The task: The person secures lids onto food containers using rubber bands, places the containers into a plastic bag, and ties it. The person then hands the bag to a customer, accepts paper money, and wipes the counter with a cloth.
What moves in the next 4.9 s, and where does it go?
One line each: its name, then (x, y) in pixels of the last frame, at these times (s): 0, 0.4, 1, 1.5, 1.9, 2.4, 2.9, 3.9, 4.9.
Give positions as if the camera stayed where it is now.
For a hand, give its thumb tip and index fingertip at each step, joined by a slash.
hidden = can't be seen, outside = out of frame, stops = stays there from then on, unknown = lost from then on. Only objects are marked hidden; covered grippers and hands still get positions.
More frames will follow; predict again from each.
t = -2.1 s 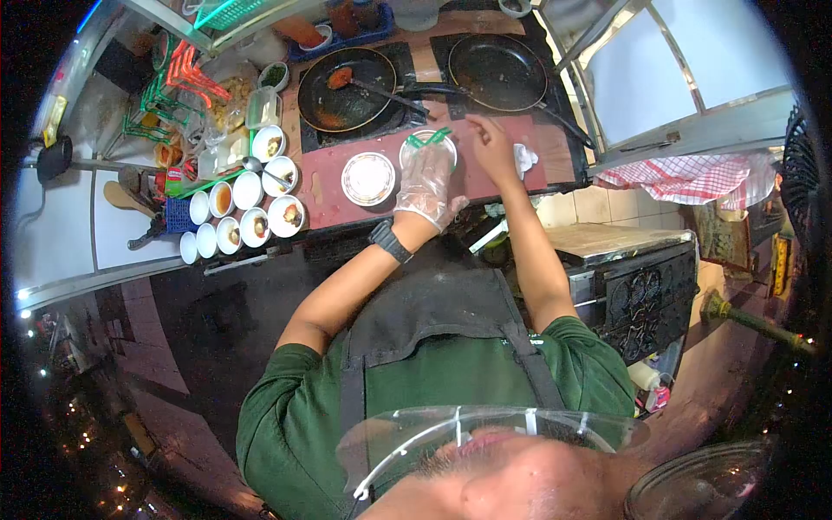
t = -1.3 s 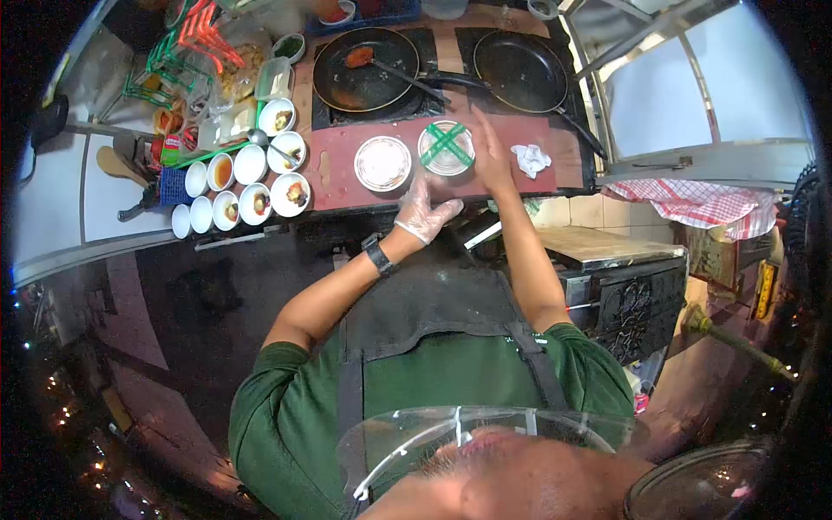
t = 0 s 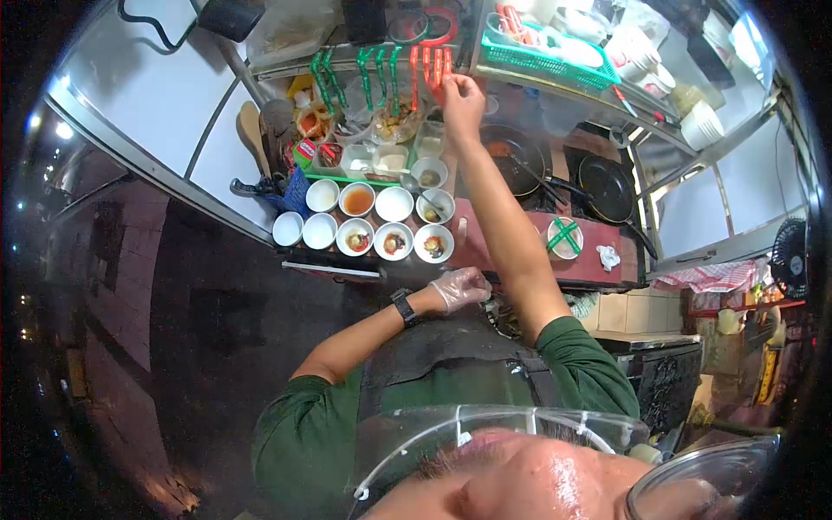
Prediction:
red tape strip: (447, 68) (481, 121) (533, 228) (536, 246) (523, 231) (546, 227) (524, 232) stops
left hand: (486, 295)/(483, 289) (478, 293)/(477, 288) (500, 231)/(510, 240) (520, 231)/(516, 224) (503, 204)/(500, 199) (543, 212)/(545, 203) (506, 204)/(502, 200) (497, 221)/(506, 214) (459, 246)/(460, 232)
right hand: (442, 78)/(441, 81) (443, 40)/(434, 47) (533, 222)/(534, 236) (544, 259)/(542, 267) (541, 262)/(540, 272) (526, 246)/(532, 225) (539, 256)/(535, 262) (527, 263)/(527, 262) (435, 61)/(439, 71)

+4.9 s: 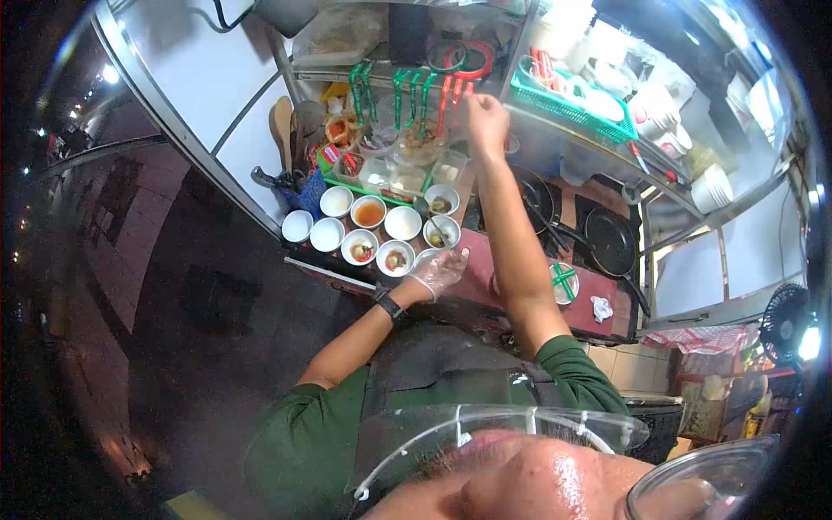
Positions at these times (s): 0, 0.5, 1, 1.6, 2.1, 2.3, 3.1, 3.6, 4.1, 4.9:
red tape strip: (469, 91) (483, 190) (551, 277) (520, 274) stops
left hand: (457, 274)/(461, 261) (461, 249)/(463, 244) (516, 268)/(514, 245) (490, 288)/(483, 284) (489, 289)/(480, 280) (479, 306)/(467, 297) (489, 300)/(483, 286) (491, 265)/(490, 254) (518, 274)/(513, 248) (529, 300)/(517, 247)
right hand: (466, 93)/(468, 104) (492, 206)/(500, 209) (560, 281)/(558, 280) (540, 255)/(540, 257) (532, 256)/(532, 255) (558, 250)/(552, 241) (518, 242)/(514, 230) (537, 233)/(533, 234) (533, 296)/(525, 299) (533, 241)/(535, 250)

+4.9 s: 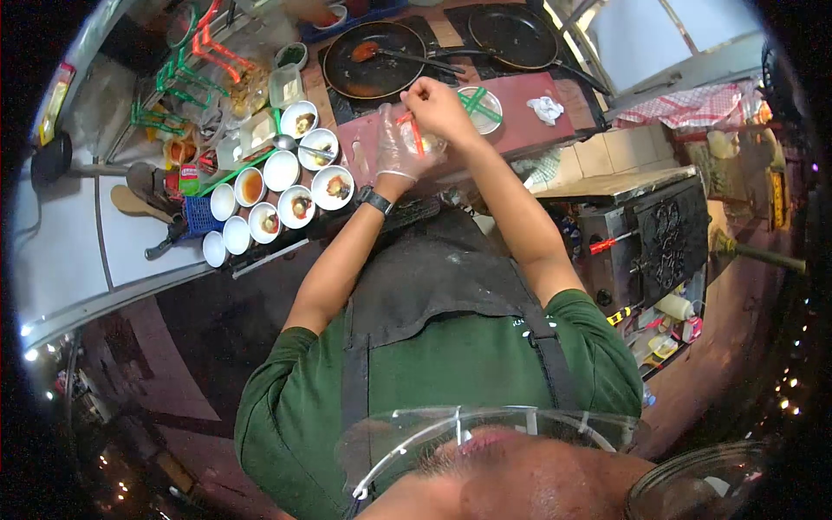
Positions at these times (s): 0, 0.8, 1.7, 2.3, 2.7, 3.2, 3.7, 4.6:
red tape strip: (404, 120) (421, 120) (429, 126) (424, 112) (422, 100) (420, 129) stops
red tape strip: (417, 136) (417, 136) (417, 136) (418, 136) (418, 136) (418, 136) (409, 155) (412, 144)
left hand: (447, 152)/(396, 107) (413, 135)/(408, 130) (406, 150)/(405, 161) (405, 119)/(411, 123) (400, 103)/(407, 107) (413, 165)/(406, 166) (408, 172)/(400, 183) (407, 117)/(389, 102)
right hand: (401, 94)/(413, 99) (430, 111)/(438, 120) (445, 130)/(450, 139) (438, 101)/(445, 108) (434, 88)/(441, 92) (474, 135)/(489, 137) (395, 125)/(395, 105) (391, 107)/(384, 92)

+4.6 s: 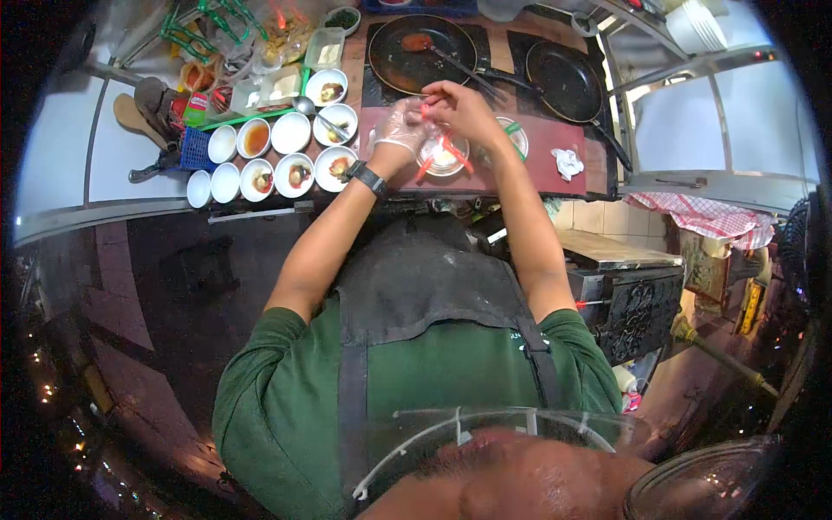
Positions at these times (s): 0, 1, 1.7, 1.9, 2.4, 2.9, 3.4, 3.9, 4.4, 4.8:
left hand: (437, 126)/(424, 104) (430, 127)/(418, 99) (433, 127)/(415, 99) (431, 132)/(413, 104) (430, 131)/(418, 107) (403, 119)/(394, 94) (422, 121)/(415, 107) (391, 108)/(400, 75) (415, 124)/(419, 127) (393, 149)/(389, 137)
right hand: (426, 112)/(425, 94) (435, 124)/(436, 113) (443, 110)/(436, 104) (448, 96)/(440, 91) (442, 81)/(432, 73) (457, 126)/(444, 110) (423, 108)/(413, 90) (507, 195)/(501, 185) (460, 196)/(466, 186) (496, 178)/(495, 168)

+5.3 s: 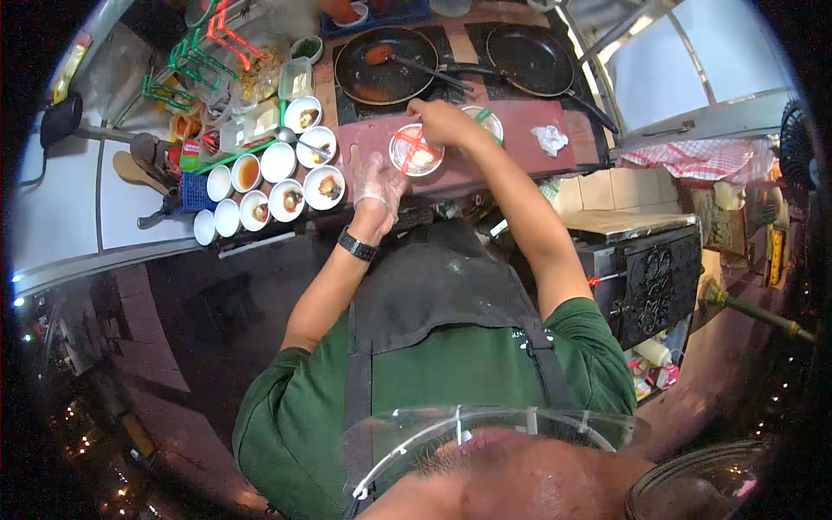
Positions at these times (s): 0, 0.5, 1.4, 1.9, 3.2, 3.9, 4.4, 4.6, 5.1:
lidded cup with green tape cross: (484, 126) (484, 126) (484, 126) (484, 126) (496, 131) (510, 150) (512, 168) stops
red tape strip: (412, 151) (412, 151) (412, 151) (412, 151) (412, 151) (412, 151) (403, 171) (400, 173) hidden
clear plastic bag: hidden hidden outside (423, 83) (498, 203) (481, 149) (498, 143) stops
left hand: (373, 156)/(388, 156) (370, 144)/(364, 136) outside (371, 72)/(375, 64) (484, 225)/(499, 177) (489, 166)/(486, 129) (479, 159)/(473, 136) (490, 173)/(477, 142) (490, 172)/(475, 139)
right hand: (426, 132)/(412, 116) outside outside (476, 127)/(475, 78) (494, 153)/(471, 101) (495, 170)/(478, 118) (424, 184)/(389, 139) (403, 189)/(379, 141) (405, 178)/(387, 142)

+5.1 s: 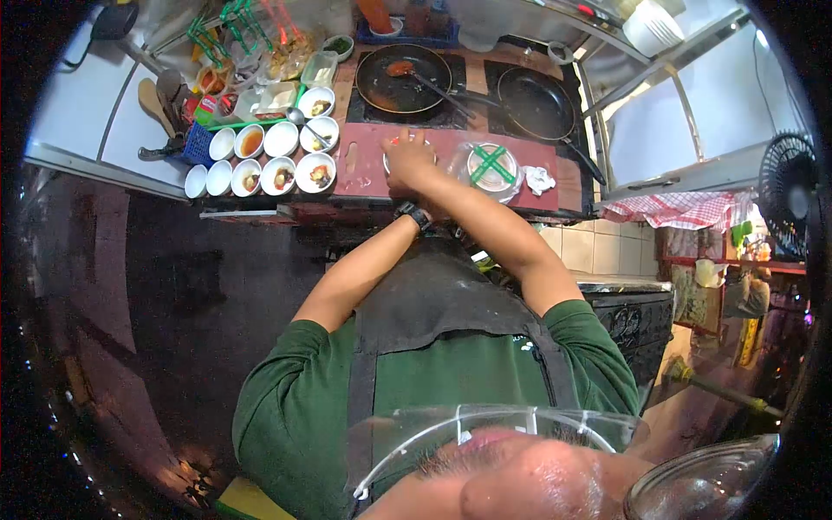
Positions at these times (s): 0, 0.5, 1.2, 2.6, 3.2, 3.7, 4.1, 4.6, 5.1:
white food cup with clear lid: (404, 159) (458, 137) (488, 160) (497, 163) (512, 161) (516, 165) (516, 162) (511, 166) (505, 167)
red tape strip: (414, 154) (414, 154) (414, 154) (414, 154) (504, 154) (508, 155) hidden hidden hidden
red tape strip: hidden hidden hidden (494, 160) (508, 160) (516, 156) hidden hidden hidden
clear plastic bag: (484, 172) (477, 185) (474, 176) (494, 169) (511, 165) (516, 167) (518, 161) (512, 165) (506, 167)
left hand: (474, 195)/(467, 163) (489, 190)/(482, 151) (473, 194)/(470, 151) (476, 189)/(475, 157) (488, 171)/(491, 139) (511, 132)/(511, 124) (526, 120)/(519, 116) (518, 141)/(521, 113) (506, 144)/(515, 140)
right hand: (393, 183)/(385, 145) (453, 163)/(443, 118) (481, 182)/(479, 137) (525, 188)/(534, 175) (532, 160)/(550, 159) (541, 149)/(544, 149) (543, 136)/(547, 131) (522, 131)/(526, 131) (504, 142)/(504, 145)

